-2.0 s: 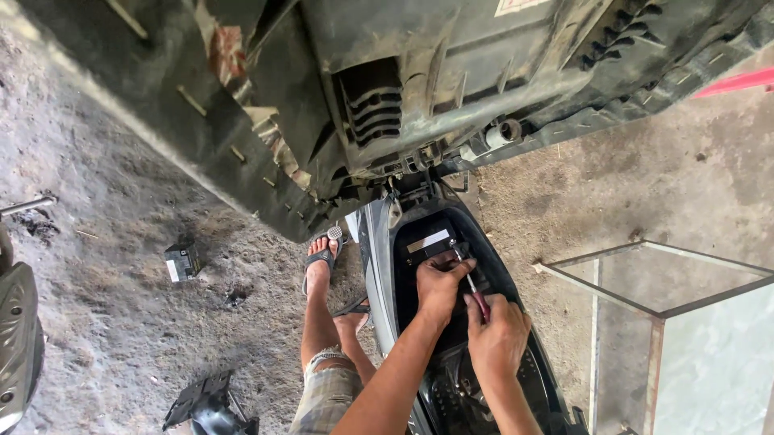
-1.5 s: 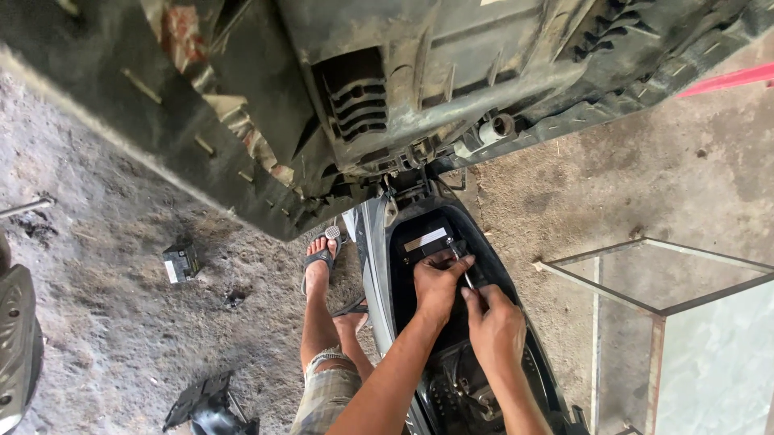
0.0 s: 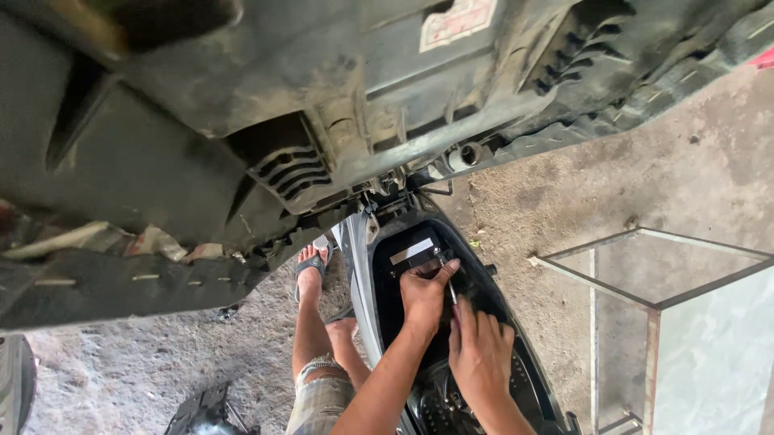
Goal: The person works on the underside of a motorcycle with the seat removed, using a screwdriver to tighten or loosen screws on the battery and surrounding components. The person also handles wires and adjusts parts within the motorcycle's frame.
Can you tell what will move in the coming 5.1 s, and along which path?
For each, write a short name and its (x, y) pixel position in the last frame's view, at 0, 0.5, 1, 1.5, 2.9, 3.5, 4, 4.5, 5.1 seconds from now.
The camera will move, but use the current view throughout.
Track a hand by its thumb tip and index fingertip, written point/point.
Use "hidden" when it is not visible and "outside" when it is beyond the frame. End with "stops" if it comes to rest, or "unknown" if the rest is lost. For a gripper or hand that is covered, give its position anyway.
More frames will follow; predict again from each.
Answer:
right hand: (450, 323)/(467, 295) (454, 310)/(468, 297) (454, 312)/(467, 297) (456, 309)/(466, 300) (457, 303)/(464, 290) (455, 308)/(466, 288) (457, 306)/(461, 295) (463, 307)/(468, 293) (459, 313)/(475, 290)

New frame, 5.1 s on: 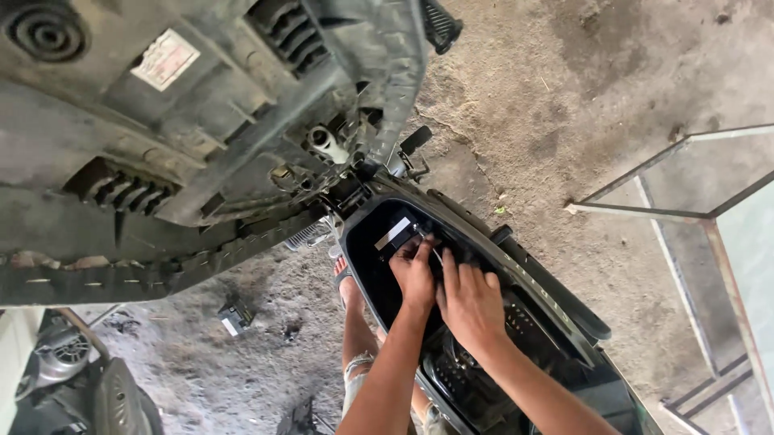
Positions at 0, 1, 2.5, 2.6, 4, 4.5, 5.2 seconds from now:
left hand: (429, 239)/(431, 241) (428, 235)/(430, 242) (416, 241)/(391, 224) (413, 243)/(394, 231) (429, 246)/(430, 253) stops
right hand: (442, 277)/(450, 251) (439, 272)/(445, 261) (436, 257)/(449, 262) (435, 257)/(449, 256) (434, 279)/(447, 260) (433, 277)/(448, 257) (434, 271)/(446, 266)

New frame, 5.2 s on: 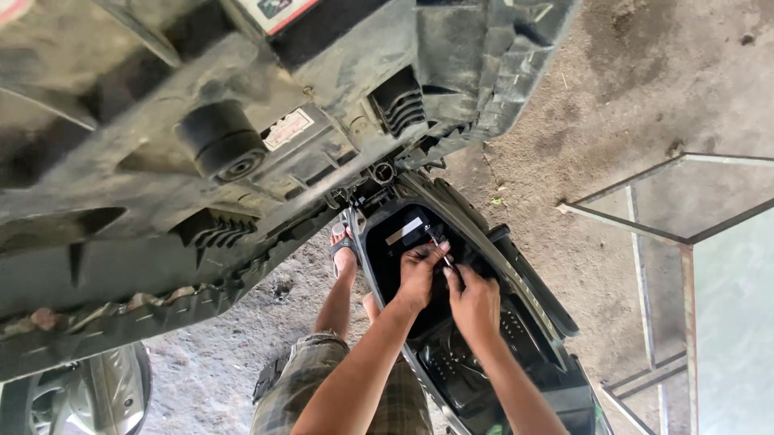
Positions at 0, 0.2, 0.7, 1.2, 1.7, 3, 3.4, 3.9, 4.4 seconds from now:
left hand: (445, 246)/(445, 256) (446, 246)/(445, 254) (440, 248)/(436, 258) (422, 238)/(407, 222) (418, 241)/(404, 216) (419, 237)/(405, 221) (417, 254)/(398, 229) (471, 314)/(468, 309) (473, 311)/(458, 309)
right hand: (446, 274)/(457, 269) (446, 274)/(460, 269) (445, 277)/(453, 271) (450, 278)/(461, 273) (447, 272)/(460, 273) (436, 240)/(437, 256) (430, 244)/(432, 255) (434, 243)/(433, 263) (464, 328)/(477, 300)

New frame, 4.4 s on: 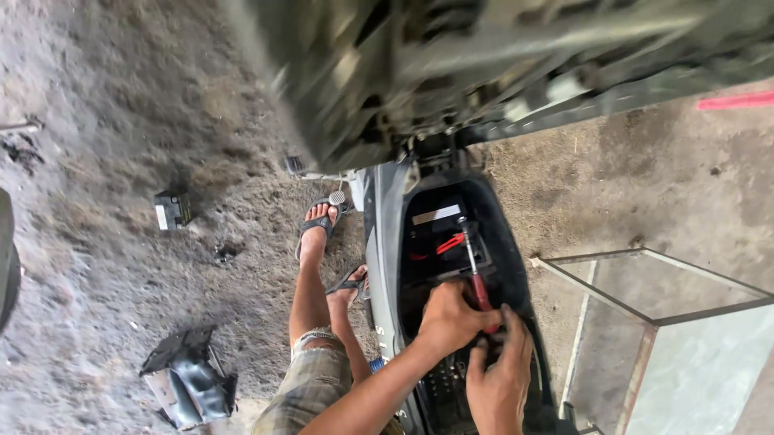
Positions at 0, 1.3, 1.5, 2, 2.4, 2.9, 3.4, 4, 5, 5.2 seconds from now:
left hand: (499, 317)/(476, 312) (451, 216)/(460, 197) (448, 226)/(465, 191) (445, 226)/(466, 196) (447, 226)/(466, 190) (449, 229)/(465, 191) stops
right hand: (484, 334)/(510, 306) (476, 306)/(489, 292) (477, 307)/(492, 292) (474, 308)/(491, 298) (486, 290)/(499, 286) (480, 290)/(501, 293) (477, 287)/(491, 290) (469, 278)/(481, 291) (479, 275)/(497, 280) (474, 271)/(485, 283)

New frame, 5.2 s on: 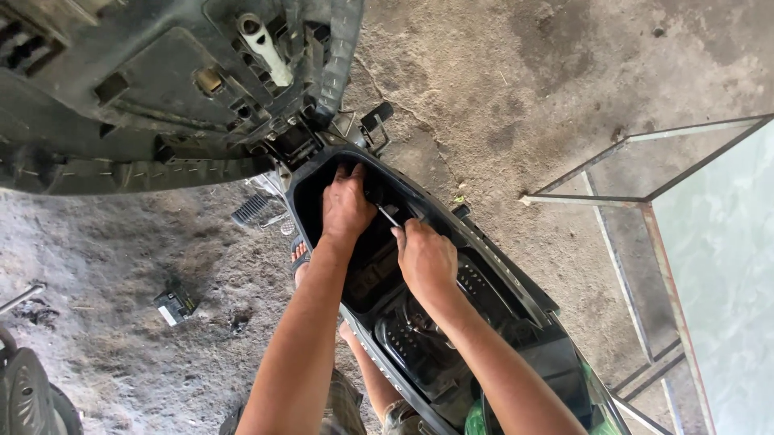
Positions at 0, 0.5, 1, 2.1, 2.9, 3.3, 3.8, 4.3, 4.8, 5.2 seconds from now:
red-handled screwdriver: (399, 226) (398, 228) (397, 229) (389, 216) (395, 244) (397, 245) (391, 233) (390, 233) (400, 234) (403, 232)
left hand: (369, 204)/(361, 163) (367, 203)/(369, 174) (371, 202)/(366, 173) (361, 202)/(344, 176) (369, 205)/(343, 171) (402, 256)/(406, 254) (409, 247)/(407, 254) (381, 240)/(393, 248) (386, 244)/(397, 241) (410, 240)/(421, 239)
right hand: (394, 232)/(410, 238) (390, 232)/(408, 239) (393, 233)/(407, 240) (389, 214)/(388, 219) (380, 213)/(381, 219) (378, 207)/(384, 220) (397, 275)/(418, 243) (397, 257)/(402, 236) (403, 230)/(408, 239) (412, 219)/(423, 214)

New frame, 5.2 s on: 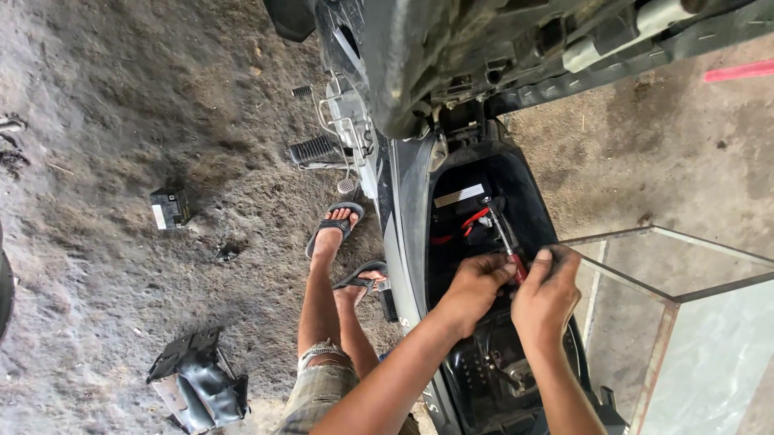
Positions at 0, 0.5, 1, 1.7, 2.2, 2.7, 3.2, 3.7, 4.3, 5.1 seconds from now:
red-handled screwdriver: (512, 254) (512, 259) (505, 258) (506, 255) (512, 256) (517, 251) (512, 246) (515, 245) (520, 246) (503, 237)
left hand: (511, 263)/(520, 266) (521, 264)/(522, 268) (520, 265)/(515, 269) (523, 271)/(515, 270) (516, 260)/(505, 258) (452, 207)/(452, 189) (450, 209)/(447, 198) (453, 215)/(451, 195) stops
right hand: (544, 250)/(551, 248) (543, 253)/(560, 249) (572, 256)/(571, 255) (590, 260)/(570, 257) (512, 279)/(534, 243) (515, 254)/(519, 250) (513, 252)/(513, 264) (515, 261)/(517, 257) (519, 249)/(514, 262) (506, 248)/(503, 249)

